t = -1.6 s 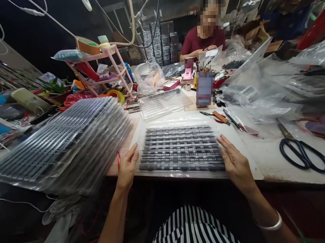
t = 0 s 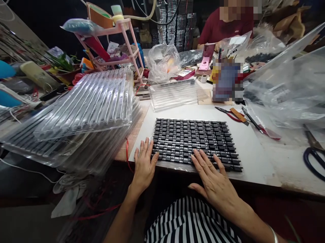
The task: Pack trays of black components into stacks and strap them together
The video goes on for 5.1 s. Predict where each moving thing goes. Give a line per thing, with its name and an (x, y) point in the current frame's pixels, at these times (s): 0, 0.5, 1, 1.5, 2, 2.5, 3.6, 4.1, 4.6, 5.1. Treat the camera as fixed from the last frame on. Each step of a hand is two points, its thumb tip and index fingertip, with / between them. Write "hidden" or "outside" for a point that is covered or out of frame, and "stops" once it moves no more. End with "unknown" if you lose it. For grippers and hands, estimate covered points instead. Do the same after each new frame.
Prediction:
left hand: (157, 152)/(153, 139) (160, 158)/(155, 141) (191, 180)/(192, 159) (186, 169)/(182, 148) (189, 176)/(194, 161) (186, 170)/(187, 153) (154, 134)/(153, 126) (149, 135)/(149, 126) (146, 137)/(147, 129) (157, 164)/(147, 141)
right hand: (189, 181)/(191, 155) (231, 167)/(240, 148) (211, 172)/(212, 150) (217, 169)/(223, 147) (229, 164)/(231, 146) (232, 163)/(236, 145) (232, 141)/(230, 132) (236, 137)/(233, 135) (239, 139)/(235, 137) (242, 155)/(241, 147)

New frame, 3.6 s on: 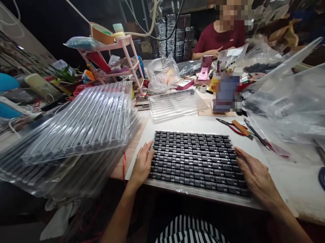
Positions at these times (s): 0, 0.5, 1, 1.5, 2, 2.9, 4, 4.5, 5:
clear tray of black components: (194, 161) (192, 162) (191, 161) (192, 164) (189, 157) (198, 167) (200, 168) stops
left hand: (153, 151)/(152, 141) (147, 151)/(148, 141) (144, 153)/(146, 144) (156, 185)/(145, 158) (156, 177)/(146, 155) (156, 193)/(146, 167) (153, 183)/(141, 162) (155, 185)/(144, 163) (150, 174)/(153, 163)
right hand: (237, 159)/(234, 148) (241, 156)/(237, 151) (245, 158)/(239, 153) (249, 177)/(247, 165) (248, 170)/(241, 160) (250, 220)/(259, 195) (257, 196)/(268, 178) unknown

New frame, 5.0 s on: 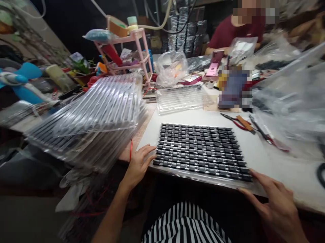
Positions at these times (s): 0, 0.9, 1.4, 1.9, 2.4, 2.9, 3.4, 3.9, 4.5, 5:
red-handled pliers: (234, 120) (231, 118) (234, 130) (240, 155) (170, 189) (171, 187) (171, 187) (170, 188) (169, 192) (171, 192)
small black component: hidden (155, 148) (147, 152) (155, 152) (155, 163) (158, 164) (157, 164) (157, 163) (157, 163) (159, 165)
left hand: (153, 156)/(156, 148) (159, 153)/(150, 145) (147, 153)/(148, 145) (154, 152)/(159, 148) (153, 156)/(162, 157) (155, 156)/(165, 159) (155, 157)/(164, 159) (155, 156)/(164, 158) (154, 155)/(164, 157) (157, 157)/(166, 159)
right hand: (242, 187)/(248, 169) (244, 125)/(238, 125) unknown

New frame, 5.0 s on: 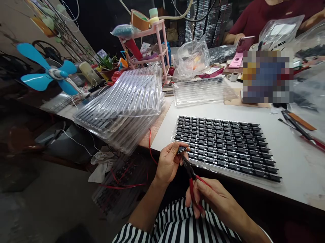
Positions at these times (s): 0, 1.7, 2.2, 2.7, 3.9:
clear tray of black components: (221, 144) (221, 144) (221, 144) (217, 140) (214, 141)
red-handled pliers: (192, 175) hidden hidden hidden (301, 136)
left hand: (180, 142)/(188, 145) (173, 142)/(175, 134) (184, 158)/(174, 134) (182, 156)/(174, 131) (182, 115)/(179, 112)

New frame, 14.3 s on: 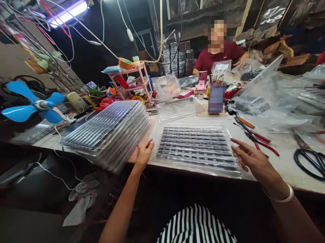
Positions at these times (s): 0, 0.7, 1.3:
clear tray of black components: (196, 148) (189, 147) (197, 159)
clear ribbed plastic lid: (196, 144) (189, 145) (196, 157)
left hand: (155, 143)/(154, 139) (164, 139)/(163, 133) (170, 137)/(170, 135)
right hand: (232, 147)/(229, 139) (225, 143)/(221, 141) (241, 167)/(238, 158)

